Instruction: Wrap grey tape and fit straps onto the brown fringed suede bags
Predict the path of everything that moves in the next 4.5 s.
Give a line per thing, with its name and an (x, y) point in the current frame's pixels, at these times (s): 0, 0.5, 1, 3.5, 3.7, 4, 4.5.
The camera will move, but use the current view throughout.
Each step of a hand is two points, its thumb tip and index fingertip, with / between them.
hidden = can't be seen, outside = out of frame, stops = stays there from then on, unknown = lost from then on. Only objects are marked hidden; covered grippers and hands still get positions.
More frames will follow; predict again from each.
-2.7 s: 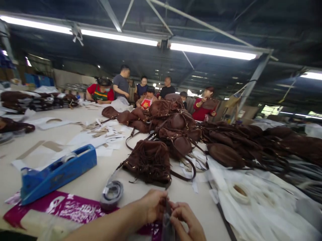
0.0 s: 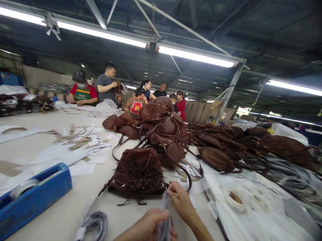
brown strap in clear plastic sleeve: (164, 218) (171, 210) (163, 214) hidden (180, 188) (180, 182) (191, 201)
left hand: (170, 210)/(169, 222) (182, 213)/(179, 227) (171, 215)/(172, 218) unknown
right hand: (167, 191)/(171, 196) (168, 189)/(171, 193) (168, 194)/(168, 211) unknown

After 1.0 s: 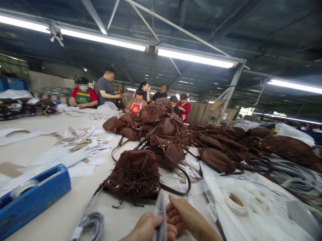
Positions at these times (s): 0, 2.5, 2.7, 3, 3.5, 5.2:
brown strap in clear plastic sleeve: (160, 216) hidden (177, 188) (176, 183) (187, 202) (174, 211)

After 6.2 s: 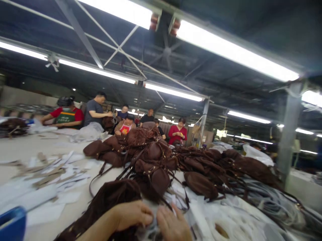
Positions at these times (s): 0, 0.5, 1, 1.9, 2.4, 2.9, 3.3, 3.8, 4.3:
brown fringed suede bag: (108, 204) (99, 219) (85, 224) stops
brown strap in clear plastic sleeve: (151, 224) outside (126, 225) (125, 228) (125, 227) (125, 227) (125, 226) (125, 228) (129, 230)
tan paper strip: hidden hidden hidden (175, 204) (188, 228) (184, 210) (146, 230) (139, 233) (137, 239)
left hand: (161, 212)/(154, 218) (139, 230)/outside (130, 216)/(130, 230) (128, 215)/(130, 228) (128, 216)/(129, 229) (128, 216)/(130, 228) (128, 218)/(126, 233) (129, 221)/(127, 236) (129, 232)/outside

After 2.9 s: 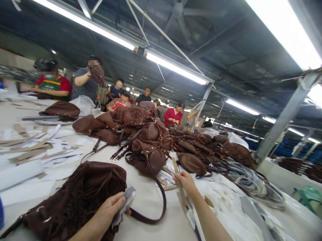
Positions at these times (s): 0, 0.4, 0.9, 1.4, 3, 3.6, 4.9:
brown strap in clear plastic sleeve: (125, 204) (125, 204) (126, 207) (129, 208) (124, 195) (124, 209) (126, 216)
tan paper strip: (180, 185) (147, 206) (141, 208) (141, 213) (128, 193) (128, 196) (140, 202)
left hand: (128, 195)/(129, 203) (129, 197)/(126, 209) (130, 202)/(127, 213) (130, 210)/(128, 218) (128, 197)/(126, 201) (129, 205)/(125, 210) (125, 217)/(126, 225)
right hand: (173, 171)/(174, 175) (151, 208)/(157, 216) (141, 207)/(143, 215) (141, 214)/(133, 212) (150, 204)/(148, 213) (134, 220)/(124, 219) (128, 210)/(127, 212)

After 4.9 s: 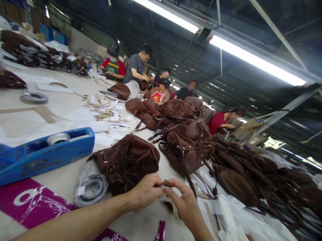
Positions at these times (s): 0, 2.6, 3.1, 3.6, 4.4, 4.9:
brown strap in clear plastic sleeve: (163, 191) hidden hidden (179, 204) (179, 202) (177, 201)
tan paper strip: (168, 185) (176, 203) stops
right hand: (165, 187)/(163, 188) outside outside outside (182, 210)/(184, 226) (180, 206)/(183, 211)

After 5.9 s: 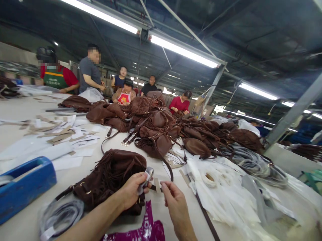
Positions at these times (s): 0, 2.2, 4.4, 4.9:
brown fringed suede bag: (112, 177) (112, 177) (126, 189) (120, 163)
brown strap in clear plastic sleeve: (145, 180) (149, 185) (149, 216) (148, 190)
left hand: (150, 174)/(150, 179) (157, 187)/(153, 185) (116, 200)/(126, 199) (117, 158)/(121, 160)
right hand: (161, 183)/(158, 186) (156, 187)/(156, 190) (160, 210)/(146, 201) (139, 173)/(128, 165)

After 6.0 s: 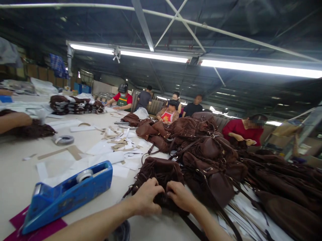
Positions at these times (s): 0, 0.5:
left hand: (157, 207)/(163, 197) (147, 204)/(153, 197)
right hand: (173, 192)/(169, 193) (163, 209)/(160, 206)

